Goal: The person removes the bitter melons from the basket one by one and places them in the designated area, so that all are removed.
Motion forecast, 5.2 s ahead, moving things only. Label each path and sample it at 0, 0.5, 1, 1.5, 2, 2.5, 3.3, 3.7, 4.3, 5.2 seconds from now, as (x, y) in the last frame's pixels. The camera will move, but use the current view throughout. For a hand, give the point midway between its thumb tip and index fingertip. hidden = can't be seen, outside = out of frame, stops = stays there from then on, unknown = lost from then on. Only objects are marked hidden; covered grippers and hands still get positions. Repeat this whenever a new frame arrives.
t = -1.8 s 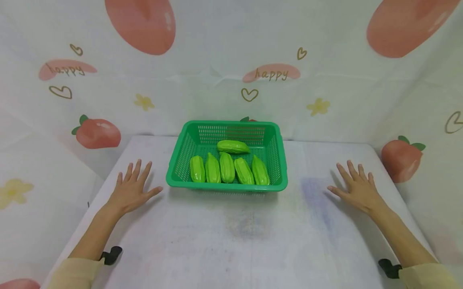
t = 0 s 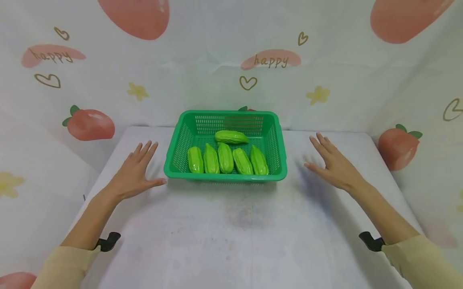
green bitter melon: (259, 161) (259, 161) (259, 161) (259, 161) (259, 161) (259, 161) (255, 161) (255, 162) (252, 160) (251, 152)
right hand: (308, 151) (296, 148) (278, 145) (264, 148) (252, 152) (248, 153) (245, 153) (244, 154) (244, 153) (243, 143)

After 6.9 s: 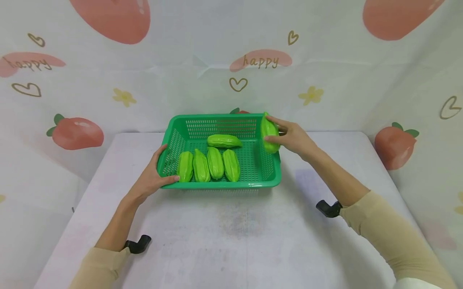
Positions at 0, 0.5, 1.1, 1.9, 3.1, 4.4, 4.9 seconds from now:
green bitter melon: (270, 134) (281, 131) (288, 131) (290, 139) (292, 142) stops
right hand: (264, 126) (276, 123) (287, 125) (290, 134) (295, 134) (282, 134) (273, 138)

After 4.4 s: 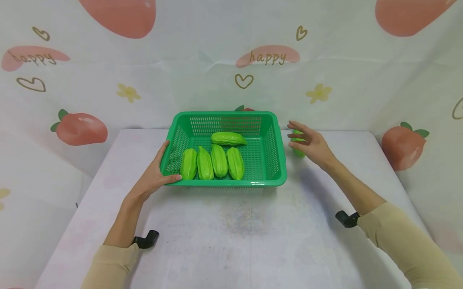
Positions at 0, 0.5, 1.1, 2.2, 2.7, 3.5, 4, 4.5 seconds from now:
right hand: (288, 132) (279, 137) (259, 144) (239, 149) (235, 152) (231, 157) stops

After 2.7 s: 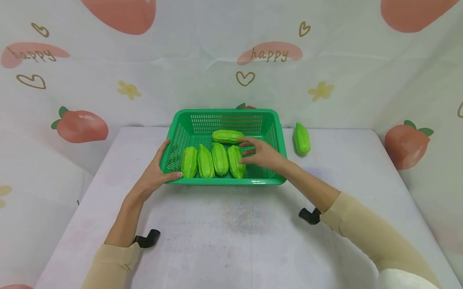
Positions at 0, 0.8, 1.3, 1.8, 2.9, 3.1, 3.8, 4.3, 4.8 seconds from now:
green bitter melon: (236, 161) (236, 162) (236, 162) (237, 163) (237, 158) (237, 158) (248, 148) (259, 143) (269, 137)
right hand: (236, 150) (232, 156) (230, 156) (230, 157) (230, 151) (231, 151) (242, 142) (254, 136) (266, 131)

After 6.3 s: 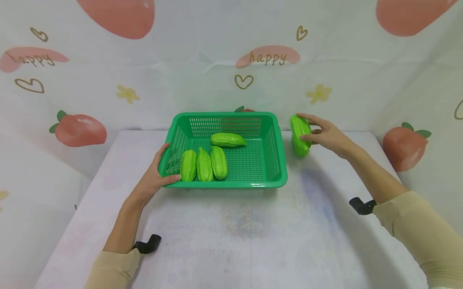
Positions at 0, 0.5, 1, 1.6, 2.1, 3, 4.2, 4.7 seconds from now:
green bitter melon: (302, 132) (310, 130) (314, 132) (319, 136) (316, 143) stops
right hand: (298, 125) (308, 123) (314, 125) (318, 130) (316, 136) (318, 136) (311, 132) (299, 131)

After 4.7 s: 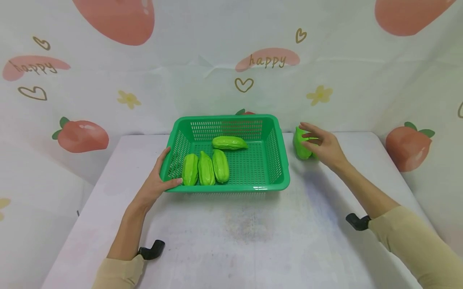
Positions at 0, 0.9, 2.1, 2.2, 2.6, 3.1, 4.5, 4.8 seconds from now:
right hand: (300, 132) (281, 136) (247, 147) (244, 148) (233, 154) (223, 156) (213, 166) (215, 164)

